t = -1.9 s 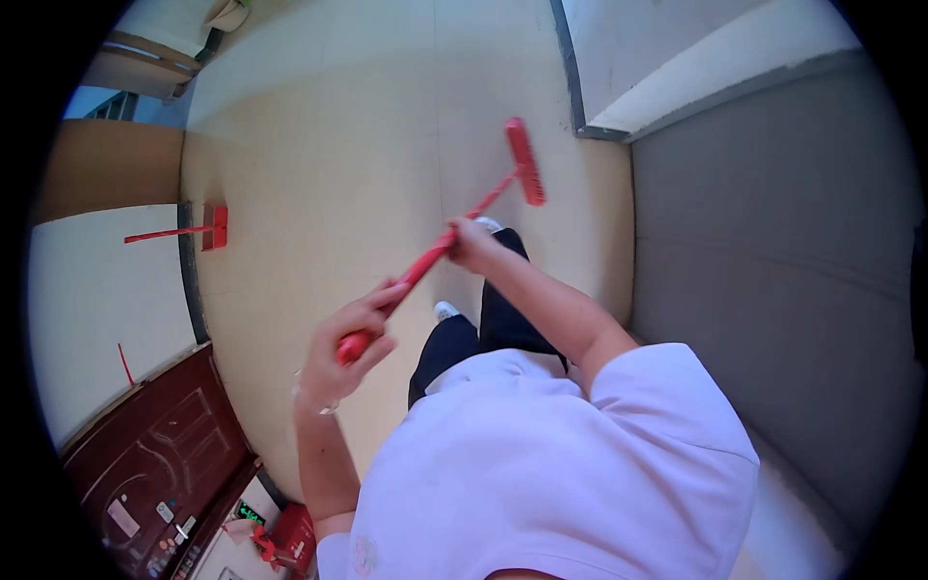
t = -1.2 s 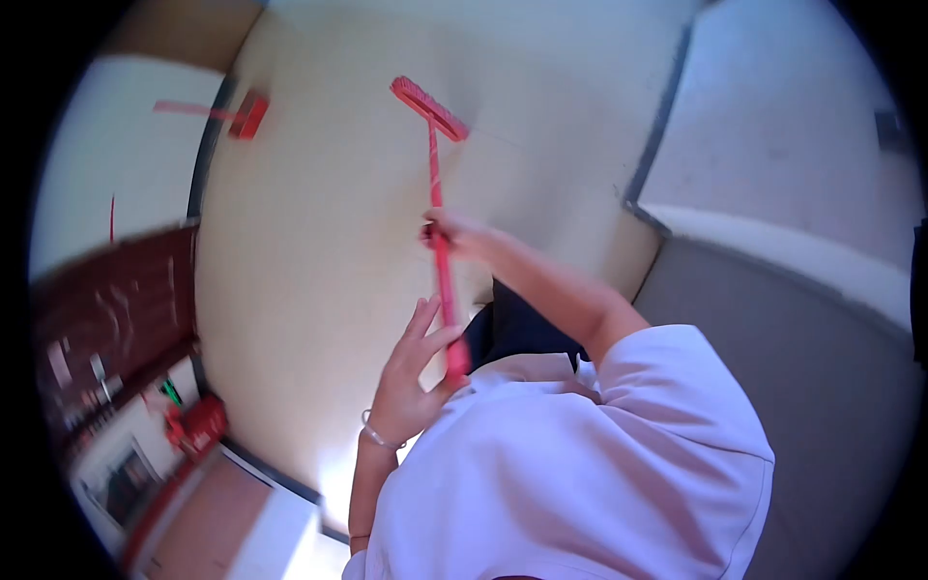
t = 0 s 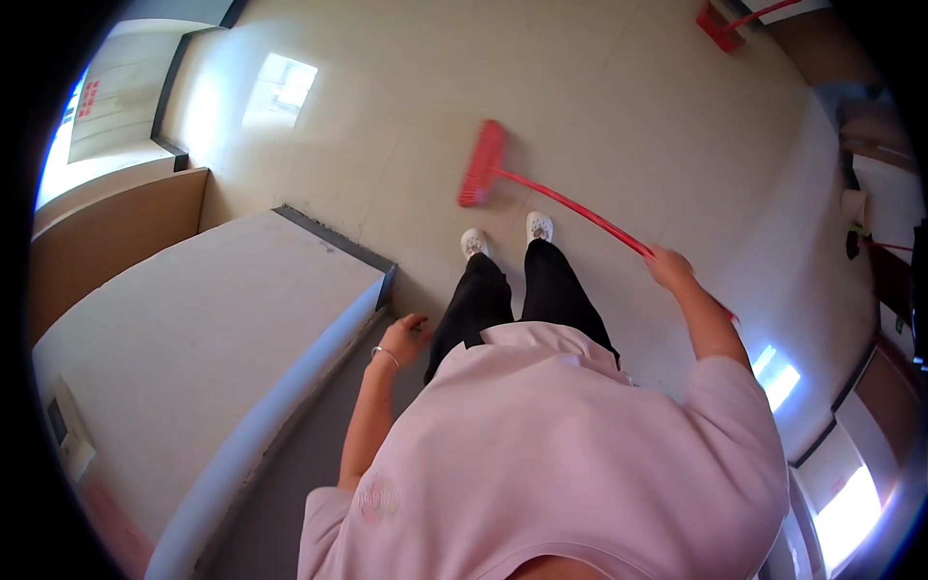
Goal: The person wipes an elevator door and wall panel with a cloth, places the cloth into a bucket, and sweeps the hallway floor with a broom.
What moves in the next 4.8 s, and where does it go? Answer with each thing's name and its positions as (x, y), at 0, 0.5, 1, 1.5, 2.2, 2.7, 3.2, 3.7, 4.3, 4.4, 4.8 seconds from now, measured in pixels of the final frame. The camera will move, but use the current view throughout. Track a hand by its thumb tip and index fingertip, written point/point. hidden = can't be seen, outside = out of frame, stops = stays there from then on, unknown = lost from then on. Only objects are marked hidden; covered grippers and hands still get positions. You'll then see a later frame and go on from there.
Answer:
red broom: (574, 206) (603, 167) (468, 89) (512, 35) outside (581, 2) outside outside outside outside (629, 7)
left hand: (428, 328)/(424, 317) (443, 250)/(439, 238) (333, 182)/(336, 176) (315, 153)/(320, 156) (283, 108)/(287, 112) (312, 25)/(317, 30) outside outside outside outside outside
right hand: (646, 256)/(650, 253) (686, 269)/(685, 261) (534, 125)/(545, 132) (609, 90)/(618, 95) (516, 8)/(524, 13) (674, 46)/(680, 54) outside outside outside outside (639, 35)/(641, 46)

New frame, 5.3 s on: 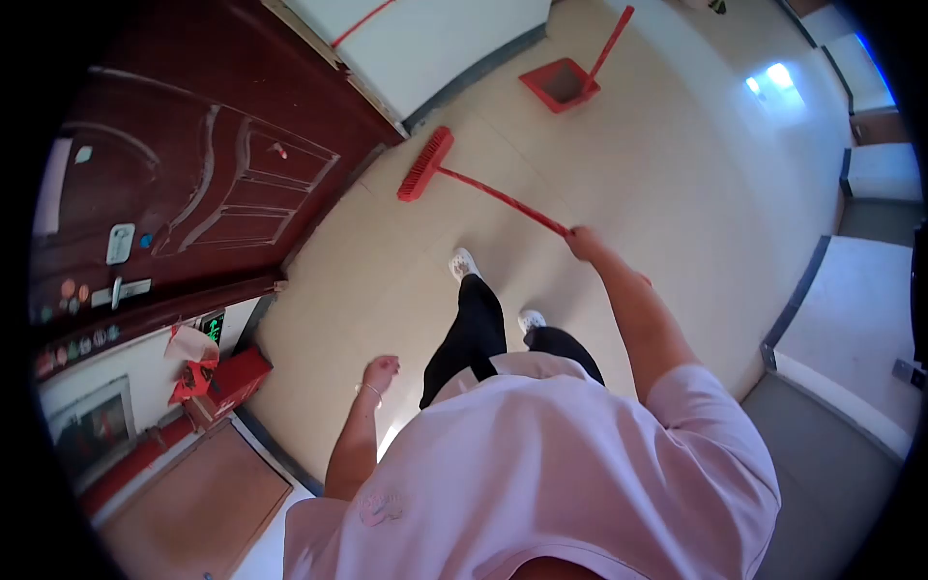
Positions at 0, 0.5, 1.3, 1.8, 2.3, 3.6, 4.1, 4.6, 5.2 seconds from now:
red broom: (510, 202) (658, 263) (677, 221) (720, 266) (761, 204) (733, 293) (806, 217) (775, 211) (712, 89)
left hand: (399, 362)/(400, 363) (383, 296)/(386, 300) (450, 211)/(450, 214) (639, 125)/(636, 127) (769, 190)/(773, 181) (778, 241)/(782, 242) (849, 178)/(848, 166) (755, 67)/(762, 70) (687, 40)/(679, 39)
right hand: (575, 246)/(578, 245) (714, 337)/(715, 338) (723, 288)/(720, 289) (710, 330)/(700, 333) (737, 225)/(733, 219) (695, 278)/(695, 278) (791, 189)/(792, 184) (768, 205)/(767, 208) (729, 115)/(723, 115)

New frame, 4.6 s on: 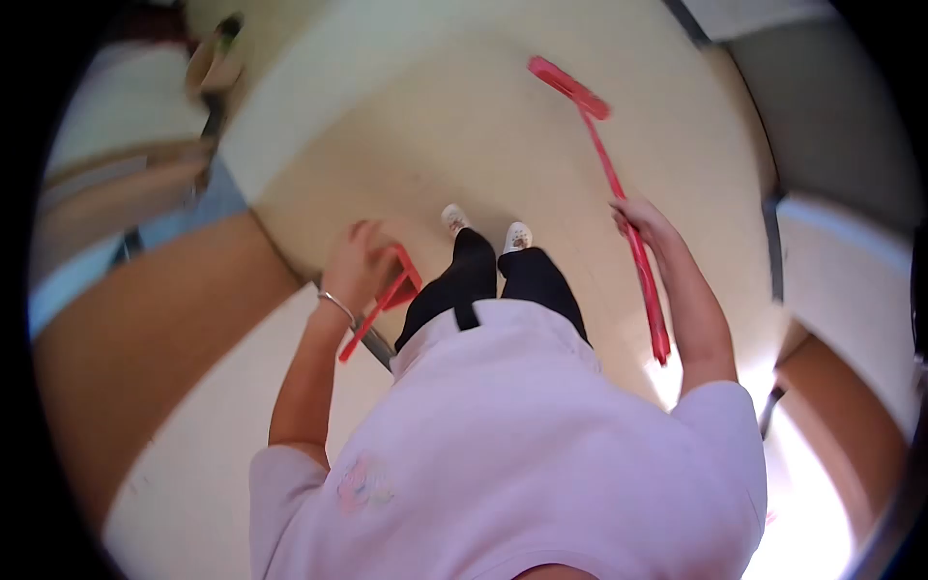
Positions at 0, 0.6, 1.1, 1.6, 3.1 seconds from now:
red broom: (615, 186) (402, 185) (474, 74) (505, 67) (265, 97)
left hand: (394, 262)/(387, 231) (382, 336)/(375, 327) (411, 302)/(406, 296) (389, 293)/(383, 290) (269, 269)/(272, 269)
right hand: (606, 202)/(610, 210) (448, 184)/(446, 182) (541, 56)/(532, 53) (551, 54)/(545, 51) (306, 69)/(309, 65)

